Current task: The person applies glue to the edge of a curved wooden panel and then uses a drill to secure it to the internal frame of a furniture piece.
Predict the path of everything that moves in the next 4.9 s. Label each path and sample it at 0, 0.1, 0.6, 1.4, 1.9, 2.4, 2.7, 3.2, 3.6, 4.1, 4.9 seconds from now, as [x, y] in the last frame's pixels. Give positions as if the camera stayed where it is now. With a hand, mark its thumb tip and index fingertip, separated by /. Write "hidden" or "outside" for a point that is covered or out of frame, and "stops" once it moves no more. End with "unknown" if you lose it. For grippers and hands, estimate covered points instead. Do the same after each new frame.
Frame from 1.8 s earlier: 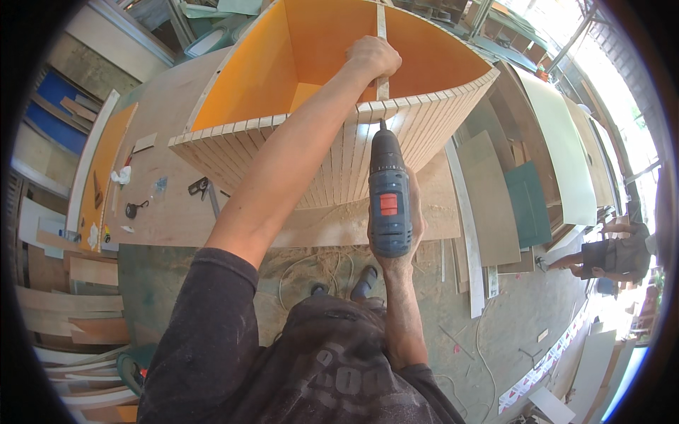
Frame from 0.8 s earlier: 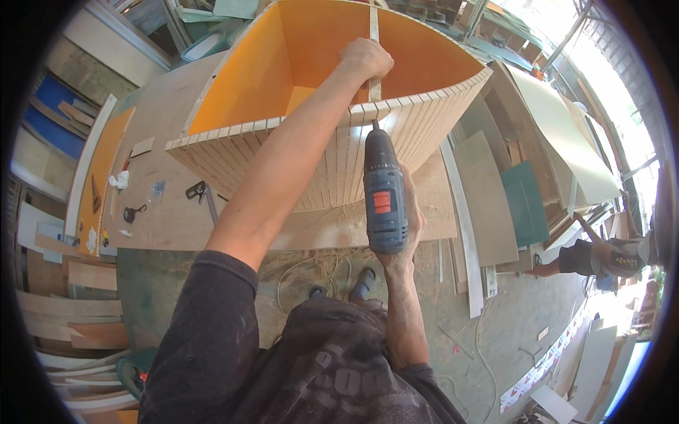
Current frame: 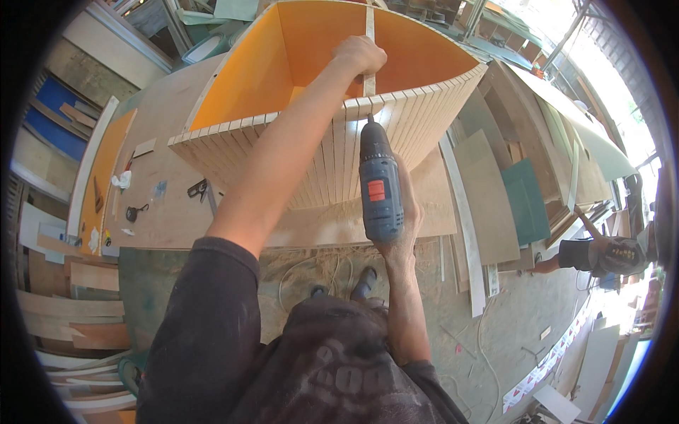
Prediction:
blue cordless drill: [379, 185] [375, 182] [380, 247] [363, 235] [355, 224] [359, 224] stops
boat-shaped wooden shelf with orange interior: [342, 109] [336, 109] [349, 113] [345, 150] [340, 134] [339, 134] [339, 134] [343, 126] [342, 125] [330, 117] [332, 118]
left hand: [375, 54]/[364, 63] [374, 50]/[360, 61] [372, 66]/[343, 90] [375, 99]/[335, 97] [365, 84]/[341, 99] [370, 91]/[346, 102] [372, 98]/[345, 102] [370, 96]/[344, 108] [367, 97]/[341, 105] [363, 79]/[346, 80] [362, 83]/[353, 88]
right hand: [370, 194]/[394, 156] [366, 196]/[393, 158] [370, 250]/[397, 224] [344, 235]/[348, 233] [338, 224]/[345, 219] [341, 222]/[344, 224] [340, 219]/[346, 216] [342, 218]/[362, 203] [344, 217]/[362, 203] [346, 218]/[363, 202] [351, 216]/[365, 200]

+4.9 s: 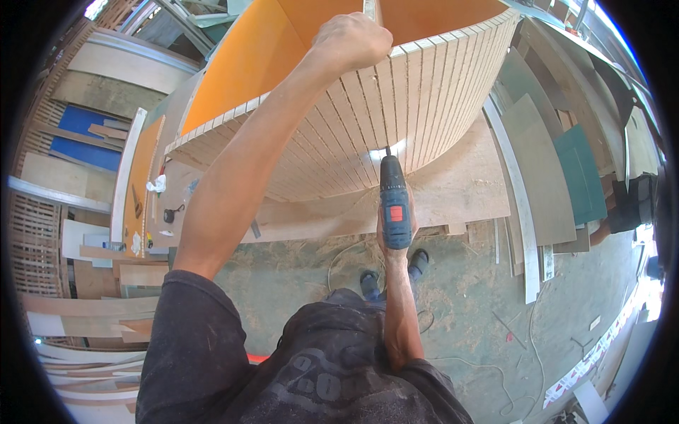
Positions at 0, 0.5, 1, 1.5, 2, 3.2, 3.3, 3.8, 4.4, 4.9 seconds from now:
blue cordless drill: [395, 206] [394, 204] [390, 201] [398, 230] [389, 225] [387, 220] stops
boat-shaped wooden shelf with orange interior: [344, 90] [344, 90] [341, 97] [350, 126] [350, 129] [347, 112] stops
left hand: [370, 42]/[364, 52] [369, 42]/[365, 50] [363, 36]/[357, 35] [380, 37]/[373, 38] [387, 47]/[376, 44] [375, 41]/[363, 35] [372, 40]/[359, 34] stops
right hand: [387, 203]/[401, 183] [386, 204]/[400, 182] [382, 210]/[401, 186] [378, 224]/[380, 222] [372, 215]/[371, 214] [371, 209]/[369, 210] stops

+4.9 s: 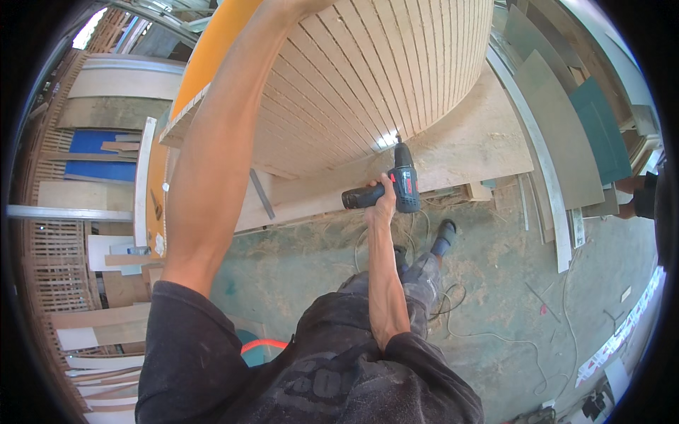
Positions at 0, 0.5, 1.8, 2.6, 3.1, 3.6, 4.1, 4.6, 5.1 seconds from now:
blue cordless drill: [403, 183] [400, 182] [492, 290] [529, 322] [521, 291] [506, 302] [533, 294] [522, 317] [529, 350]
boat-shaped wooden shelf with orange interior: [333, 70] [329, 70] [322, 55] [313, 75] [342, 77] [309, 79] [277, 100] [308, 84] [306, 90]
left hand: outside outside outside [269, 74]/[275, 43] [356, 29]/[334, 20] [279, 63]/[264, 48] [334, 2]/outside outside [473, 45]/[462, 17]
right hand: [384, 174]/[385, 176] [379, 174]/[379, 176] [482, 289]/[483, 282] [524, 308]/[533, 299] [514, 276]/[512, 273] [497, 285]/[496, 284] [528, 281]/[525, 280] [516, 306]/[514, 304] [527, 337]/[525, 336]

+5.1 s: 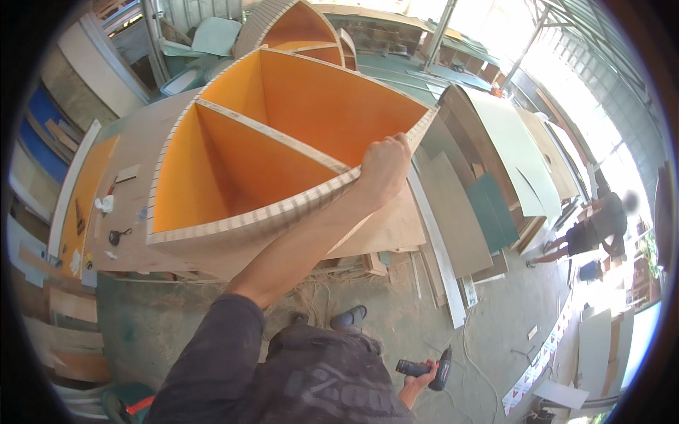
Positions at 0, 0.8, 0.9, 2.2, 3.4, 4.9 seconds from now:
blue cordless drill: [439, 371] [449, 303] [451, 303] [448, 254] [446, 248] [449, 243]
boat-shaped wooden shelf with orange interior: [286, 170] [327, 180] [328, 180] [281, 175] [287, 179] [292, 181]
left hand: [393, 163]/[392, 146] [328, 225]/[330, 205] [333, 224]/[331, 204] [216, 143]/[204, 144] stops
right hand: [435, 362]/[432, 362] [427, 301]/[432, 289] [427, 302]/[433, 290] [432, 262]/[441, 240] [434, 251]/[445, 225] [441, 246]/[448, 218]

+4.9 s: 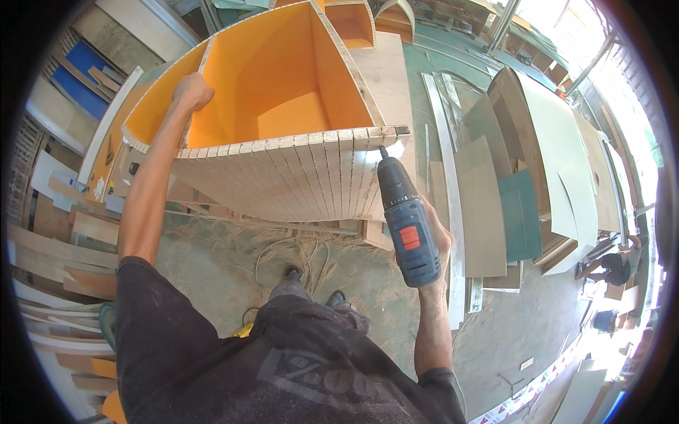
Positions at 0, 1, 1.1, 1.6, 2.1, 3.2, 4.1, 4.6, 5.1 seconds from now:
blue cordless drill: [408, 227] [399, 278] [389, 273] [369, 255] [367, 246] [361, 238] [367, 259] [365, 257] [360, 257]
boat-shaped wooden shelf with orange interior: [276, 127] [275, 119] [283, 124] [285, 142] [293, 142] [293, 144] [285, 142] [279, 139] [287, 143]
left hand: [201, 91]/[197, 91] [236, 36]/[216, 37] [294, 15]/[267, 28] [338, 49]/[341, 50] [343, 59]/[345, 58] [337, 57]/[336, 54] [337, 46]/[328, 54] [334, 40]/[322, 47] [336, 48]/[328, 55]
right hand: [398, 228]/[412, 193] [378, 281]/[380, 277] [369, 276]/[370, 276] [350, 252]/[351, 254] [350, 243]/[350, 244] [344, 237]/[347, 235] [355, 255]/[354, 255] [352, 253]/[352, 253] [346, 251]/[347, 249]

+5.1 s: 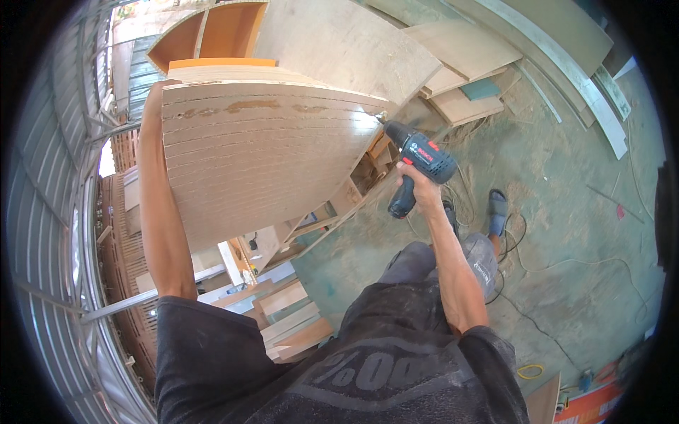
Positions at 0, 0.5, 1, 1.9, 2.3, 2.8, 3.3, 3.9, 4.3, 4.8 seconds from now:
blue cordless drill: [423, 157] [423, 156] [430, 155] [421, 149] [420, 149] [421, 148] [421, 146] [423, 140] [440, 144] [477, 189]
left hand: [178, 82]/[187, 86] [176, 80]/[186, 86] [176, 81]/[184, 87] [177, 88]/[186, 93] [180, 83]/[189, 86] [179, 83]/[189, 85] [180, 82]/[191, 85] [185, 76]/[191, 73] [188, 67]/[196, 65] [185, 71]/[196, 68]
right hand: [400, 165]/[403, 161] [400, 164]/[403, 159] [407, 165]/[409, 160] [398, 162]/[402, 162] [398, 161]/[402, 159] [399, 161]/[404, 159] [403, 159]/[406, 159] [409, 154]/[412, 147] [427, 162]/[432, 158] [456, 203]/[460, 193]

